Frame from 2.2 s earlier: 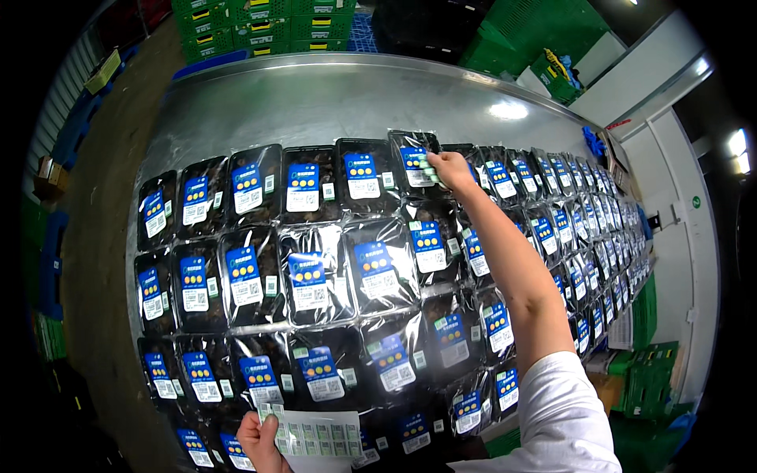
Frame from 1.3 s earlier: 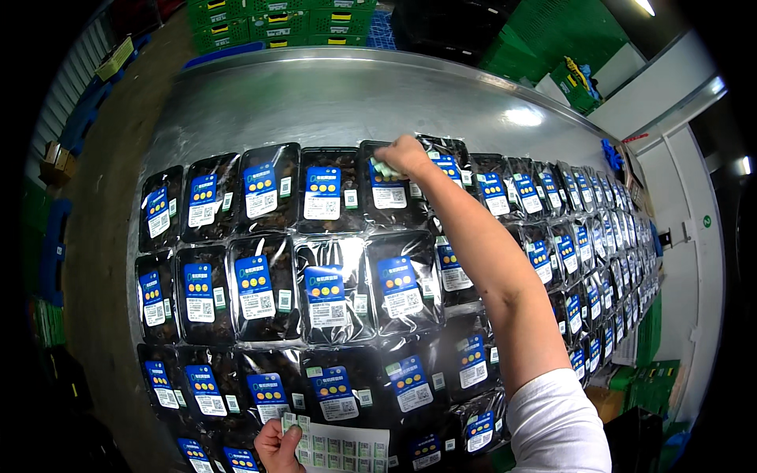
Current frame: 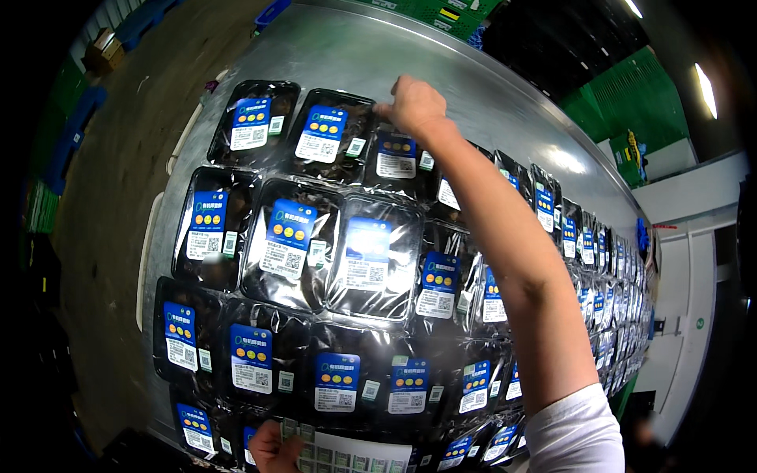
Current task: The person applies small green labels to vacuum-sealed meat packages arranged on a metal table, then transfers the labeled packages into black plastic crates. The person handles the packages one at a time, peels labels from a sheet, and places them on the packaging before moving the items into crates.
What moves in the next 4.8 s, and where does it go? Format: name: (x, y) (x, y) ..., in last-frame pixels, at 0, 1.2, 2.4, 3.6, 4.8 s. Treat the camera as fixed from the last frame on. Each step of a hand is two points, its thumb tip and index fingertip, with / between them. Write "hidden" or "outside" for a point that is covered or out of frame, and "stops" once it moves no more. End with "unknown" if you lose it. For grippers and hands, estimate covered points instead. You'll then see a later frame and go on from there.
white backing sheet with green labels: (352, 459) outside outside outside outside
left hand: (295, 432)/(297, 430) (365, 460)/(359, 466) (335, 447)/(333, 455) outside/(338, 472) outside
right hand: (384, 107)/(398, 90) (386, 462)/(382, 448) (484, 255)/(491, 260) outside/(420, 472) outside

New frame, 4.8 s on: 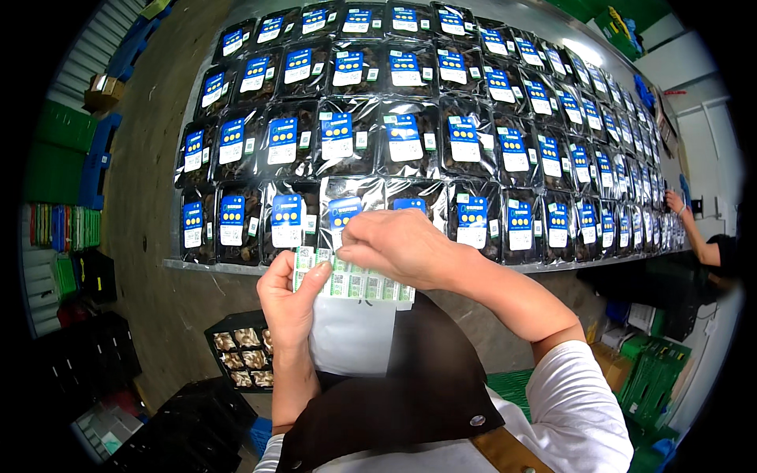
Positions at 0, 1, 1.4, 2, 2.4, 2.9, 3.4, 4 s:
white backing sheet with green labels: (352, 310) (251, 271) (245, 272) (212, 260) (210, 263) (198, 265) (181, 268) (174, 268)
strip of small green labels: (352, 264) (267, 233) (263, 236) (411, 225) (382, 215) (333, 214) (264, 213) (273, 212)
strip of small green labels: hidden hidden hidden (223, 249) (220, 251) (208, 254) (187, 256) (179, 256)
left hand: (323, 265)/(316, 264) (253, 225)/(247, 223) (253, 222)/(250, 222) (203, 210)/(205, 209) (199, 213)/(201, 211) (187, 219)/(190, 216) (165, 229)/(170, 226) (157, 233)/(163, 228)
right hand: (351, 254)/(358, 244) (268, 223)/(285, 220) (258, 236)/(278, 238) (411, 205)/(423, 219) (375, 196)/(390, 209) (323, 193)/(347, 182) (260, 194)/(273, 178) (268, 194)/(273, 186)

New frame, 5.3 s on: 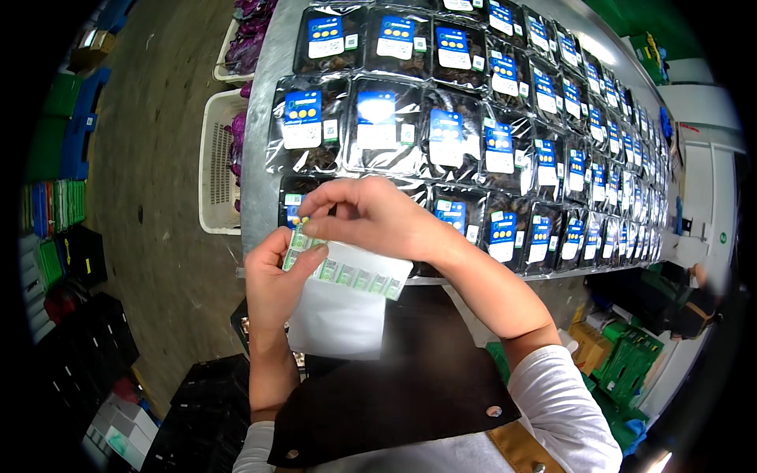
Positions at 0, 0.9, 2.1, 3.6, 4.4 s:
white backing sheet with green labels: (339, 297) (401, 243) (267, 212) (303, 236) (264, 236)
strip of small green labels: (355, 278) (408, 217) (277, 175) (325, 191) (323, 137)
left hand: (320, 248)/(314, 247) (369, 192)/(363, 192) (238, 164)/(237, 154) (281, 174)/(278, 181) (247, 176)/(250, 178)
right hand: (316, 228)/(312, 213) (435, 116)/(435, 125) (314, 184)/(320, 157) (345, 168)/(340, 168) (328, 109)/(332, 120)

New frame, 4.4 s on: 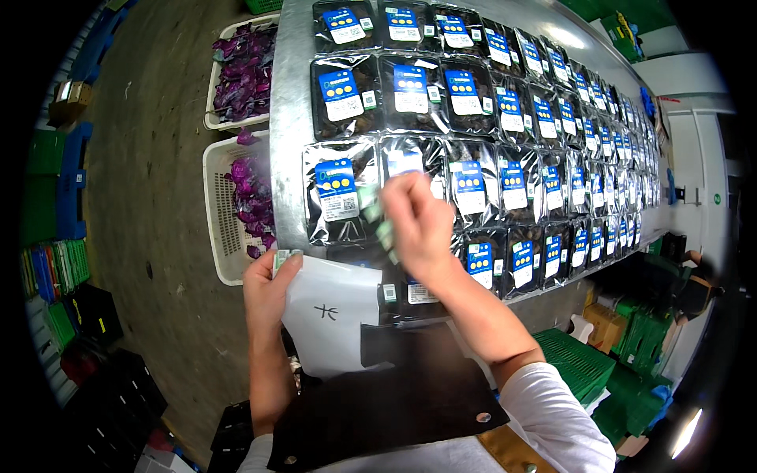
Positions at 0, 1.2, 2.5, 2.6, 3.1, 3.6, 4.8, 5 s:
white backing sheet with green labels: (328, 312) (303, 288) (291, 281) (292, 278) (288, 254) (292, 254) (497, 313) (548, 298)
strip of small green labels: (378, 222) (459, 91) hidden hidden hidden hidden hidden hidden
left hand: (297, 258)/(300, 259) (268, 238)/(271, 243) (258, 238)/(260, 243) (258, 236)/(260, 241) (252, 220)/(256, 227) (259, 221)/(263, 226) (457, 308)/(452, 296) (504, 303)/(503, 294)
right hand: (379, 196)/(381, 203) (457, 75)/(460, 83) (335, 55)/(340, 38) (350, 25)/(348, 14) (330, 15)/(320, 5) (303, 191)/(302, 171) (535, 290)/(511, 292) (585, 301)/(567, 292)

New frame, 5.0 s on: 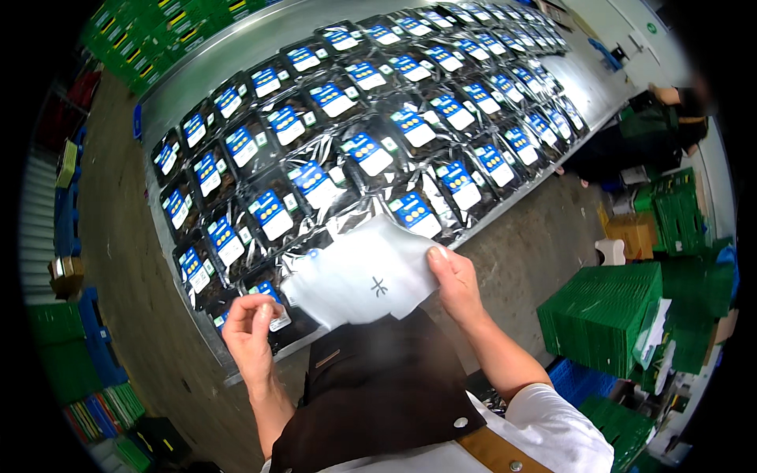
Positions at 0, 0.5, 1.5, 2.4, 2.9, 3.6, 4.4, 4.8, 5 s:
white backing sheet with green labels: (361, 277) (383, 271) (401, 291) (573, 268) (597, 234) (605, 206) (605, 201) (570, 158) hidden
left hand: (268, 306)/(267, 299) (399, 314)/(409, 282) (380, 319)/(387, 290) (566, 279)/(561, 270) (590, 235)/(583, 241) (597, 202)/(594, 203) (613, 188)/(611, 196) (594, 154)/(593, 158) (591, 149)/(591, 152)
right hand: (430, 253)/(411, 254) (428, 352)/(401, 333) (427, 332)/(407, 333) (600, 268)/(592, 257) (620, 239)/(619, 225) (612, 229)/(614, 208) (611, 202)/(610, 199) (566, 153)/(565, 154) (549, 140)/(547, 141)

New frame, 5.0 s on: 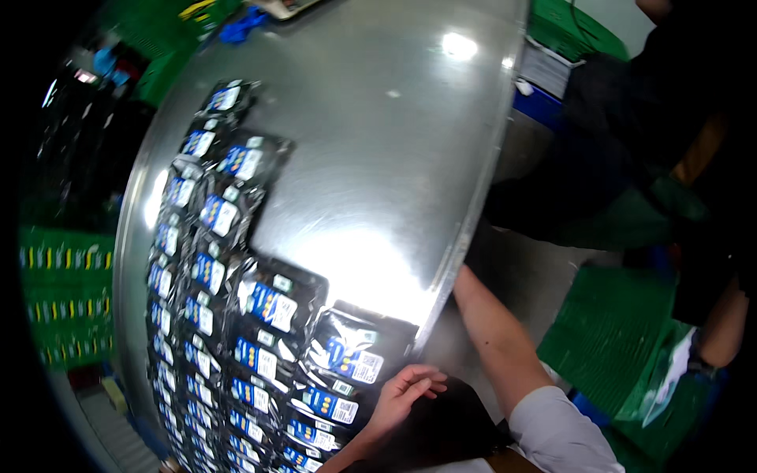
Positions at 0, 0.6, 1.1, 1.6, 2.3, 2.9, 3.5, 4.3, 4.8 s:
left hand: (425, 382)/(435, 371) (456, 403)/(467, 397) (497, 470)/(502, 468) (488, 443)/(495, 441) outside/(395, 470) outside outside outside outside
right hand: (420, 237)/(421, 232) (435, 330)/(431, 331) (441, 385)/(434, 388) (446, 385)/(443, 386) (459, 372)/(461, 371) outside outside outside outside

